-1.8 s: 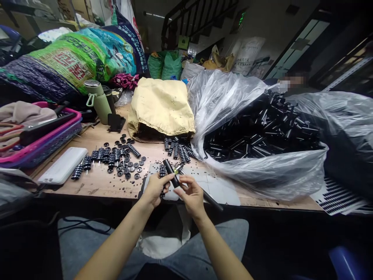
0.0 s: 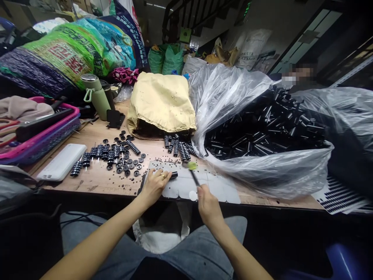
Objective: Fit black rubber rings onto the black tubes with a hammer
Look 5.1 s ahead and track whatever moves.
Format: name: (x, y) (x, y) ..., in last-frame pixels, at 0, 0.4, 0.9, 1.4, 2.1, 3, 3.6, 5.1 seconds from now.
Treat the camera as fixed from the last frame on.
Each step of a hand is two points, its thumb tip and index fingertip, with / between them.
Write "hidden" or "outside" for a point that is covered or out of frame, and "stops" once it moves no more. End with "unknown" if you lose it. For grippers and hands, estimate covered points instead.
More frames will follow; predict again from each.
small hammer with yellow-green tip: (199, 186) (186, 190) (191, 189) (198, 182) (203, 188) (203, 188) (203, 188) (177, 184)
black plastic tube: (170, 176) (161, 177) (168, 176) hidden hidden hidden hidden hidden
black plastic tube: hidden hidden hidden hidden (178, 169) (175, 185) (169, 183) (161, 176)
stack of black rings on a rod: (133, 148) (133, 148) (133, 148) (144, 156) (165, 173) (164, 181) (164, 186) hidden
left hand: (163, 180)/(172, 174) (181, 194)/(177, 173) (164, 182)/(171, 176) (134, 148)/(140, 148) (176, 163)/(172, 168) (167, 168)/(172, 165) (171, 171)/(175, 169) (178, 184)/(179, 168)
right hand: (198, 187)/(197, 193) (182, 191)/(179, 196) (192, 189)/(194, 198) (202, 171)/(203, 175) (187, 178)/(185, 178) (167, 203)/(180, 166) (165, 199)/(172, 166) (170, 178)/(170, 180)

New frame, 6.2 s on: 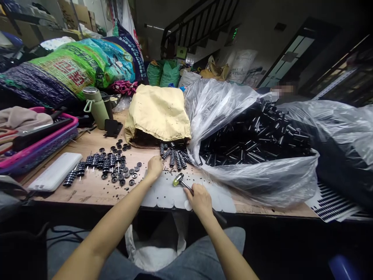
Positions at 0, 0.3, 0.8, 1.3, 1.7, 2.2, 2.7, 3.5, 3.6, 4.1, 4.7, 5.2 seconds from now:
stack of black rings on a rod: hidden (155, 166) (145, 173) (132, 181) (125, 180) (125, 183) (120, 181) (146, 181) (150, 182) (161, 180) (169, 181) (166, 191)
black plastic tube: hidden hidden hidden hidden hidden hidden hidden hidden hidden hidden (190, 193) (175, 196)
black rubber ring: hidden hidden hidden hidden (134, 167) (128, 174) hidden hidden hidden hidden hidden hidden
left hand: (163, 160)/(164, 163) (148, 170)/(148, 174) (147, 180)/(149, 182) (138, 179)/(140, 175) (129, 178)/(130, 171) (129, 182)/(129, 171) (126, 178)/(128, 174) (151, 182)/(152, 173) (155, 182)/(156, 174) (167, 178)/(165, 172) (177, 180)/(175, 180) (174, 193)/(173, 192)
right hand: (187, 188)/(193, 193) (183, 183)/(190, 180) (165, 175)/(164, 173) (139, 167)/(137, 166) (132, 164)/(133, 166) (131, 172)/(128, 176) (134, 172)/(131, 172) (153, 170)/(153, 175) (156, 173)/(156, 177) (203, 163)/(203, 161) (198, 184)/(197, 183) (176, 197)/(172, 203)

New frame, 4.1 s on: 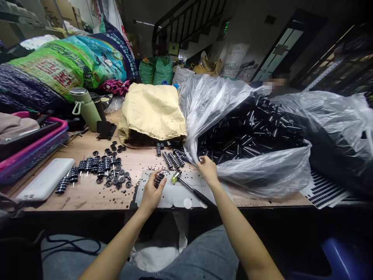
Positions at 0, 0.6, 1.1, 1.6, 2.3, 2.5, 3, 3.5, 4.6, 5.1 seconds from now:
stack of black rings on a rod: (159, 180) (167, 180) (164, 190) (155, 191) (156, 198) (157, 199) hidden hidden hidden hidden
black plastic tube: hidden (189, 191) (173, 195) (164, 196) (161, 197) (161, 197) (165, 187) (162, 185) hidden hidden
left hand: (165, 178)/(162, 171) (175, 179)/(173, 179) (172, 192)/(172, 191) (165, 192)/(163, 193) (159, 180)/(163, 177) (162, 180)/(165, 179) (164, 191)/(166, 179) (155, 189)/(165, 182) (169, 161)/(174, 158) (173, 164)/(175, 162)
right hand: (200, 160)/(201, 158) (196, 181)/(196, 180) (175, 196)/(171, 202) (167, 216)/(174, 181) (158, 224)/(162, 177) (158, 221)/(161, 176) (165, 198)/(169, 175) (188, 191)/(189, 199) (203, 172)/(205, 174) (210, 156)/(207, 156)

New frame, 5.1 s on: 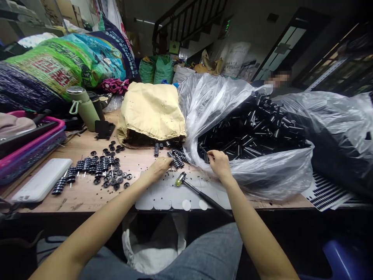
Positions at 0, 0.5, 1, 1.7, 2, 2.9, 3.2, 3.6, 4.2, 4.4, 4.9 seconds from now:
small hammer with yellow-green tip: (203, 197) (203, 197) (203, 197) (203, 197) (202, 196) (175, 199) (190, 188) (194, 196) stops
stack of black rings on a rod: (173, 161) (159, 178) (155, 192) hidden hidden hidden hidden hidden hidden hidden hidden
black plastic tube: (206, 157) (168, 178) (162, 195) (168, 188) (167, 189) (164, 188) hidden hidden hidden hidden hidden
stack of black rings on a rod: hidden (157, 149) (157, 149) (157, 149) (157, 149) (157, 149) (157, 149) (153, 156) (157, 178) (153, 190) (155, 195)
black plastic tube: hidden hidden hidden hidden hidden hidden hidden hidden (163, 183) (165, 184) (161, 193)
left hand: (171, 164)/(173, 163) (170, 179)/(165, 181) (159, 174)/(164, 174) (165, 193)/(170, 182) (165, 193)/(171, 185) (169, 197)/(172, 189) (163, 159)/(157, 160) (157, 155)/(155, 154) (169, 176)/(164, 179) (162, 174)/(164, 174) (162, 175)/(165, 176)
right hand: (209, 157)/(207, 156) (168, 191)/(169, 160) (159, 217)/(164, 173) (168, 201)/(172, 177) (199, 190)/(202, 194) (175, 195)/(176, 204) (188, 184)/(192, 190) (206, 158)/(206, 160) (160, 200)/(164, 173) (162, 202)/(166, 165) (157, 214)/(162, 173)

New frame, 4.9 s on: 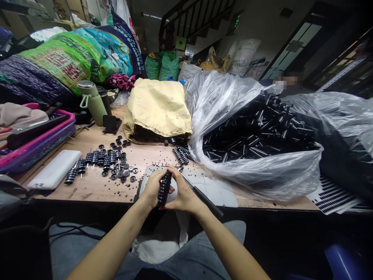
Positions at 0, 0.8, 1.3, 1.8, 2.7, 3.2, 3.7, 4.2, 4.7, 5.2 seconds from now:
small hammer with yellow-green tip: (200, 194) (196, 189) (191, 189) (182, 186) (201, 193) stops
stack of black rings on a rod: hidden hidden hidden hidden (156, 160) (172, 173) (158, 173) (152, 178) (163, 191) (165, 191)
black plastic tube: hidden hidden hidden hidden hidden (182, 170) (172, 171) (179, 191) (168, 193) (169, 192)
left hand: (168, 170)/(171, 171) (164, 187)/(171, 179) (167, 190)/(172, 180) (169, 190)/(170, 187) (163, 160)/(160, 159) (180, 174)/(178, 174) (161, 175)/(162, 171) (156, 172)/(157, 169) (168, 170)/(172, 177) (170, 170)/(174, 173)
right hand: (163, 207)/(168, 169) (189, 183)/(191, 182) (187, 190)/(188, 198) (180, 184)/(182, 191) (211, 152)/(211, 154) (181, 175)/(181, 170) (166, 185)/(176, 156) (174, 208)/(182, 173) (165, 215)/(170, 172) (165, 215)/(173, 172)

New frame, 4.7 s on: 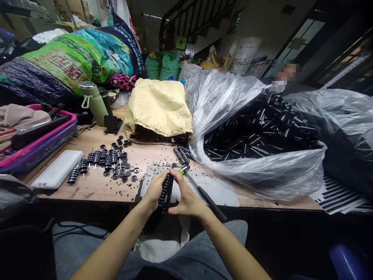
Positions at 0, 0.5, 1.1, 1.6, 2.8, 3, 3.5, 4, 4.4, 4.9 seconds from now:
small hammer with yellow-green tip: (202, 192) (202, 192) (202, 192) (202, 192) (193, 185) (200, 183) (201, 187) stops
black plastic tube: (169, 192) (170, 192) (167, 192) (171, 182) (173, 192) (152, 196) hidden hidden hidden hidden
stack of black rings on a rod: hidden hidden hidden hidden hidden hidden hidden (95, 186) (131, 174) (138, 177)
left hand: (168, 169)/(173, 176) (171, 169)/(175, 172) (170, 172)/(173, 179) (169, 187)/(174, 178) (173, 194)/(179, 186) (158, 195)/(158, 187) (113, 165)/(113, 168) (104, 180)/(106, 182) (134, 177)/(136, 175) (143, 177)/(145, 173)
right hand: (166, 214)/(171, 172) (166, 214)/(174, 171) (163, 209)/(169, 174) (181, 189)/(185, 175) (191, 185)/(194, 191) (196, 180)/(201, 186) (195, 181)/(200, 185) (172, 174)/(173, 172) (135, 171)/(132, 171) (149, 170)/(151, 167)

